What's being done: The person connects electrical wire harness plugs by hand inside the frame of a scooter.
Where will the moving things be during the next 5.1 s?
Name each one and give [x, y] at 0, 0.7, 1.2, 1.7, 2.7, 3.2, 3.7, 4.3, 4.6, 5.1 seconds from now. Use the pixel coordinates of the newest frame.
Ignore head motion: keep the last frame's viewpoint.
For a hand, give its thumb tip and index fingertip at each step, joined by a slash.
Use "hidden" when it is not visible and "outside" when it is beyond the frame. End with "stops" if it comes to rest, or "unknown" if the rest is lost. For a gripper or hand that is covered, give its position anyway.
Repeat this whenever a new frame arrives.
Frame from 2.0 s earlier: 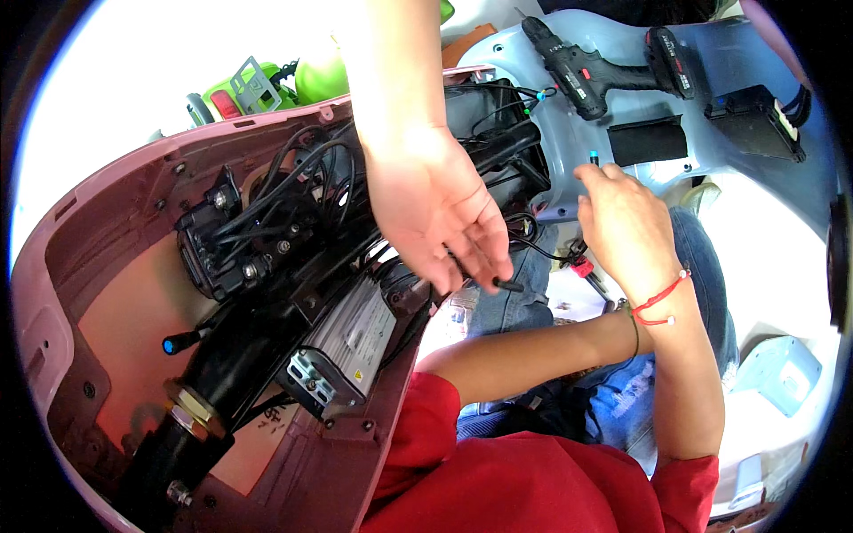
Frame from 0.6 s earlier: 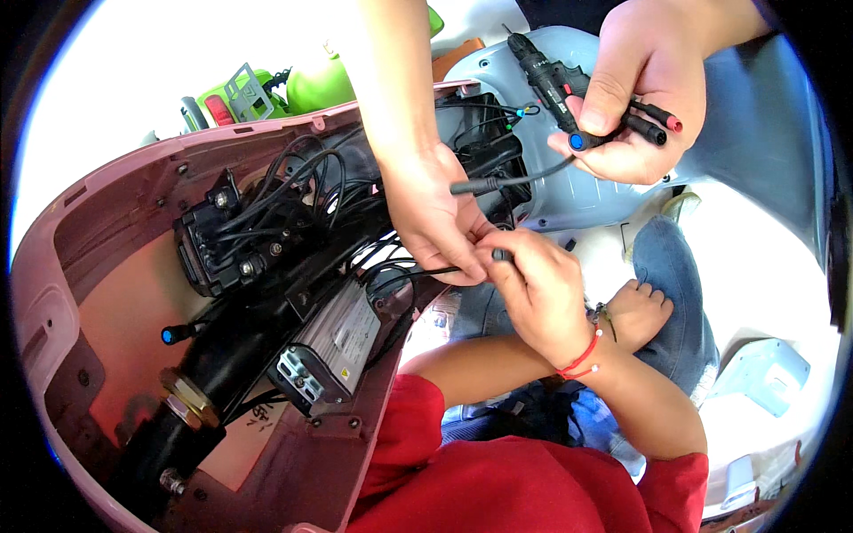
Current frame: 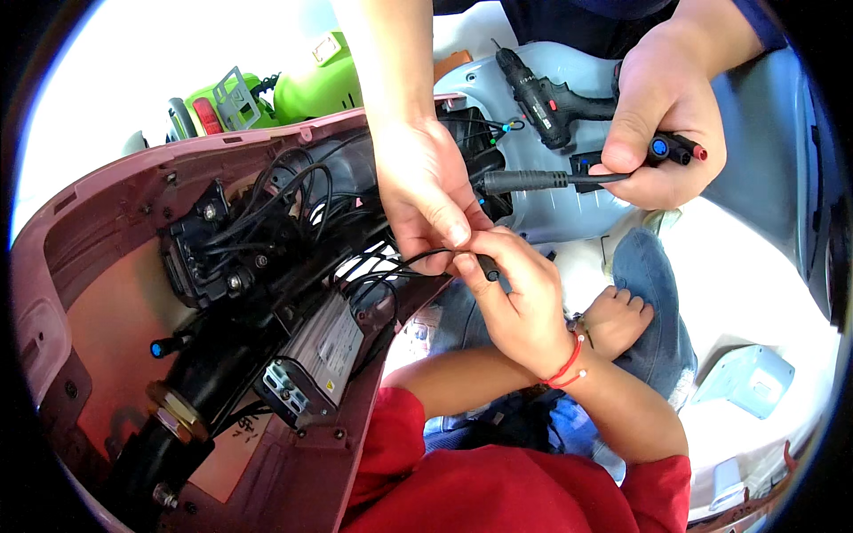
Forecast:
black module with branching plug harness: [616, 171] [590, 181] [588, 223] [619, 189] [540, 216] [537, 243] [543, 240] [553, 242] stops
black cable with black plug: [477, 263] [383, 176] stops
left hand: [606, 322]/[615, 305] [385, 265]/[435, 214] [361, 236]/[439, 172] [374, 221]/[475, 161] [526, 189]/[548, 152] [431, 186]/[505, 170] [447, 175]/[498, 176] [480, 175]/[504, 185] [473, 178]/[496, 194] [477, 178]/[499, 186]
right hand: [457, 266]/[463, 244] [559, 205]/[489, 114] [619, 193]/[598, 235] [638, 195]/[622, 249] [524, 252]/[512, 264] [526, 258]/[521, 256] [532, 256]/[527, 256] [535, 248]/[523, 248] stops

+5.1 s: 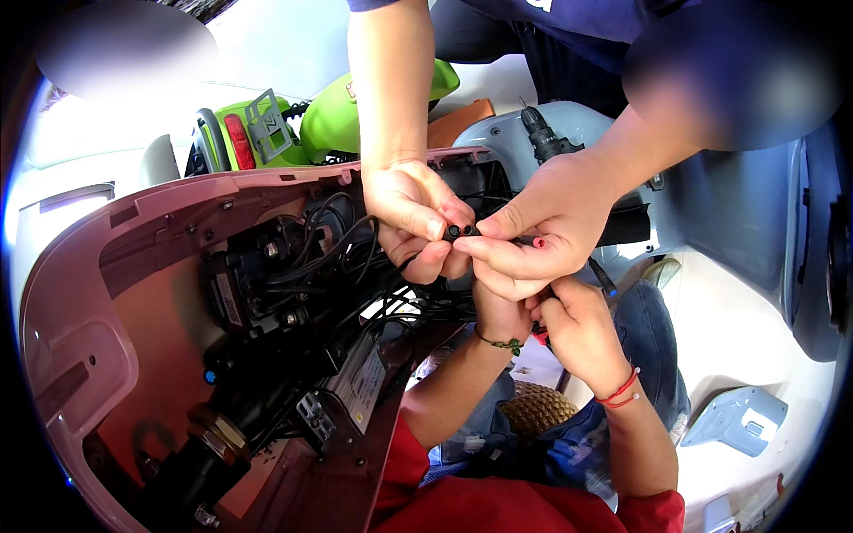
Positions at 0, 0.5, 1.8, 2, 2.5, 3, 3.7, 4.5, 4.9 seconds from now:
black module with branching plug harness: [565, 292] [566, 292] [600, 230] [585, 244] [572, 261] [552, 262] [611, 267] [571, 354] [525, 433]
black cable with black plug: [450, 233] [450, 233] [450, 233] [450, 233] [450, 233] [439, 230] [501, 357] [481, 416] [463, 422]
left hand: [502, 233]/[521, 243] [511, 233]/[532, 228] [458, 246]/[461, 195] [447, 248]/[447, 192] [417, 265]/[432, 211] [425, 243]/[480, 212] [502, 332]/[537, 340] [492, 395]/[518, 394] [455, 408]/[465, 397]
right hand: [548, 303]/[534, 300] [550, 303]/[540, 302] [548, 232]/[595, 190] [541, 230]/[571, 188] [531, 268]/[526, 248] [543, 275]/[534, 258] [655, 220]/[614, 219] [581, 430]/[551, 453] [532, 461]/[509, 476]

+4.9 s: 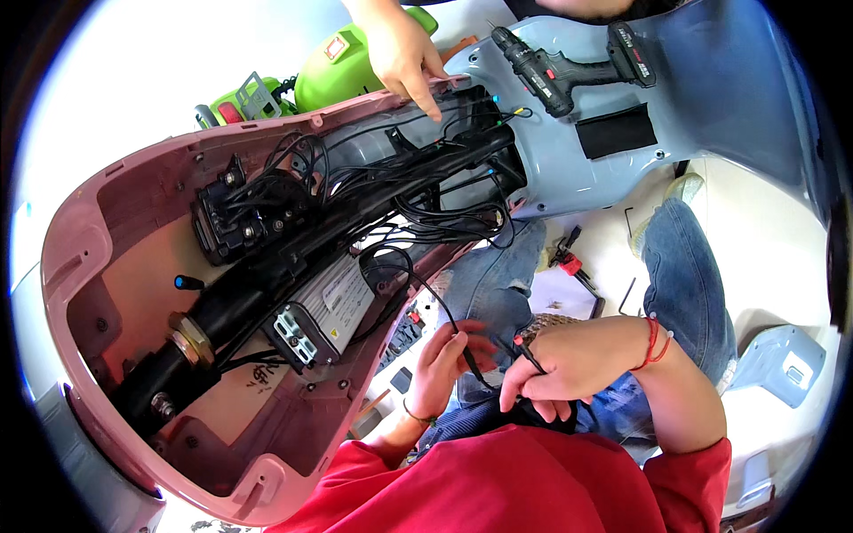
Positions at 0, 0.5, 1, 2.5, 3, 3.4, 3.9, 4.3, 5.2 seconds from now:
black module with branching plug harness: [526, 357] [541, 319] [561, 253] [576, 236] [574, 232] [574, 224] [604, 244] [611, 219] [588, 231]
black cable with black plug: [462, 348] [461, 299] [460, 303] [486, 294] [486, 294] [486, 294] [486, 294] hidden hidden
black cable with blue plug: [497, 187] [497, 187] [497, 187] [497, 187] [492, 172] [501, 170] [552, 111] [574, 151] [462, 213]
left hand: [462, 337]/[474, 326] [543, 350]/[552, 318] [555, 294]/[558, 285] [557, 271]/[556, 238] [525, 204]/[508, 188] [518, 190]/[513, 177] [552, 147]/[553, 118] [556, 177]/[558, 139] [462, 224]/[467, 177]
right hand: [534, 389]/[514, 409] [543, 364]/[523, 385] [545, 264]/[527, 270] [588, 211]/[580, 194] [568, 213]/[569, 219] [573, 205]/[574, 213] [585, 215]/[575, 236] [600, 196]/[583, 201] [545, 297]/[524, 269]

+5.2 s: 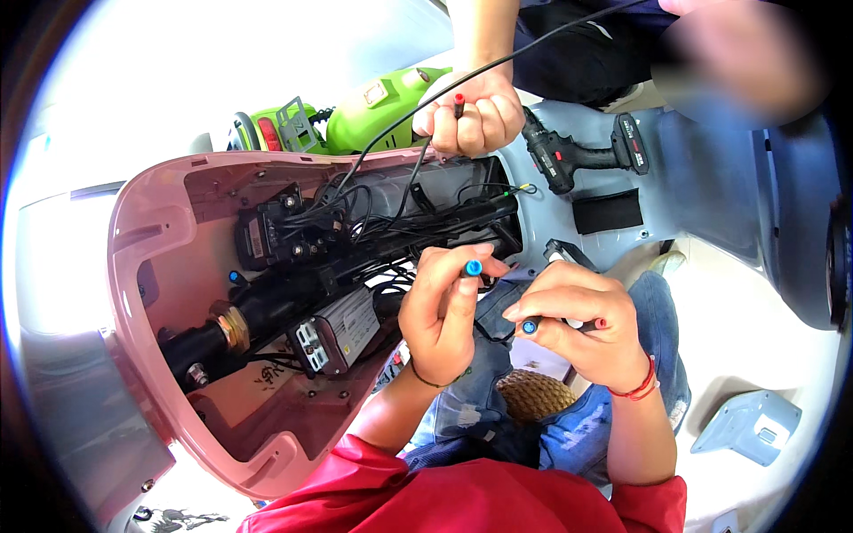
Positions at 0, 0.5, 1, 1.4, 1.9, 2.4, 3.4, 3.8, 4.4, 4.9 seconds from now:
black module with branching plug harness: [560, 293] [565, 292] [562, 276] [541, 280] [540, 299] [527, 294] [527, 304] [523, 303] [510, 308] [519, 325]
black cable with blue plug: [472, 269] [473, 282] [502, 229] [499, 237] [501, 246] stops
left hand: [470, 277]/[478, 243] [476, 286]/[485, 256] [506, 245]/[507, 225] [511, 254]/[501, 210] [542, 333]/[545, 265] [489, 285]/[501, 262] [501, 302]/[530, 296] [455, 274]/[496, 258] [484, 275]/[514, 259] [517, 310]/[525, 279]
right hand: [522, 338]/[510, 315] [522, 338]/[510, 314] [536, 285]/[539, 265] [522, 290]/[527, 272] [513, 302]/[516, 282] [548, 314]/[547, 281] [562, 261]/[555, 243] [613, 219]/[592, 212] [498, 326]/[500, 303] [499, 334]/[499, 318]

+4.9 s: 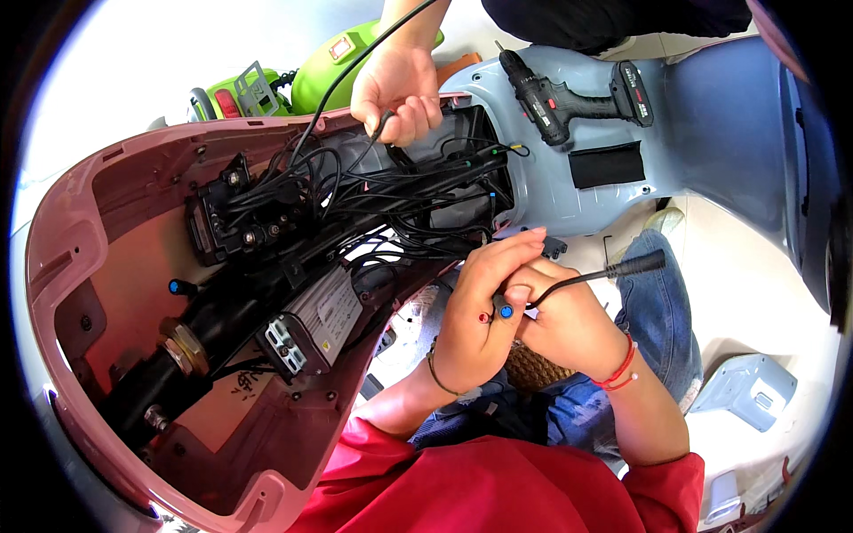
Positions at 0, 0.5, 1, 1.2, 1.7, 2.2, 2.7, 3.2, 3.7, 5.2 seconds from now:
black module with branching plug harness: [526, 301] [527, 297] [530, 270] [516, 263] [523, 269] [491, 296] [498, 294] [521, 284] [529, 274] [526, 314]
left hand: [525, 285]/[532, 247] [533, 305]/[526, 243] [511, 288]/[501, 234] [492, 280]/[477, 232] [470, 285]/[443, 263] [464, 284]/[442, 255] [465, 283]/[444, 256] [484, 289]/[467, 256] outside [498, 315]/[458, 282]
right hand: [503, 311]/[502, 293] [507, 309]/[504, 293] [510, 276]/[519, 274] [523, 254]/[525, 262] [501, 268]/[478, 251] [497, 295]/[461, 247] [490, 296]/[461, 247] [482, 282]/[481, 261] [489, 273]/[492, 258] [488, 306]/[483, 279]

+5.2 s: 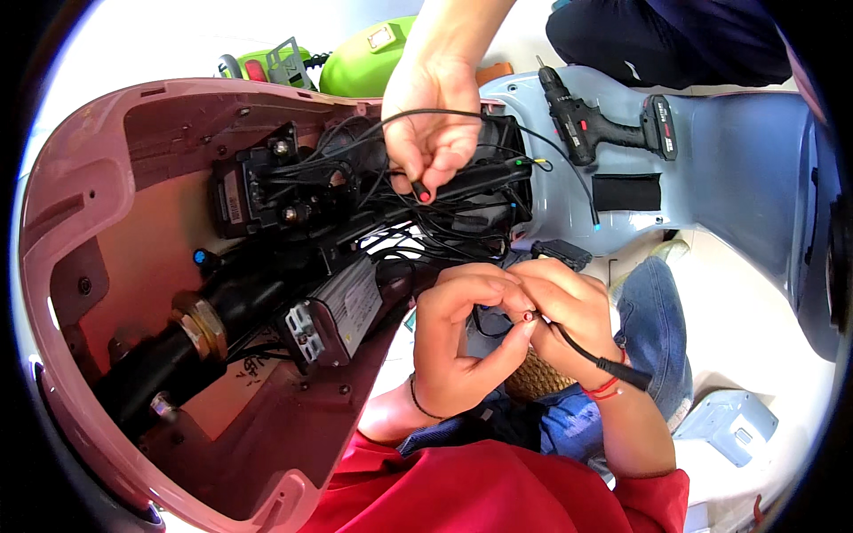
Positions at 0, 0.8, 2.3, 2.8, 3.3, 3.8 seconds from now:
black module with branching plug harness: [553, 325] [531, 288] [538, 278] stops
black cable with red plug: [420, 192] [420, 192] [459, 234] stops
left hand: [525, 324]/[502, 287] [480, 277]/[468, 239] [423, 225]/[485, 226] [419, 225]/[484, 222] [428, 224]/[487, 223] [426, 225]/[487, 226]
right hand: [512, 314]/[513, 287] [506, 287]/[513, 273] [492, 266]/[497, 266] [494, 261]/[496, 261] [494, 263]/[497, 260] [488, 265]/[497, 260]

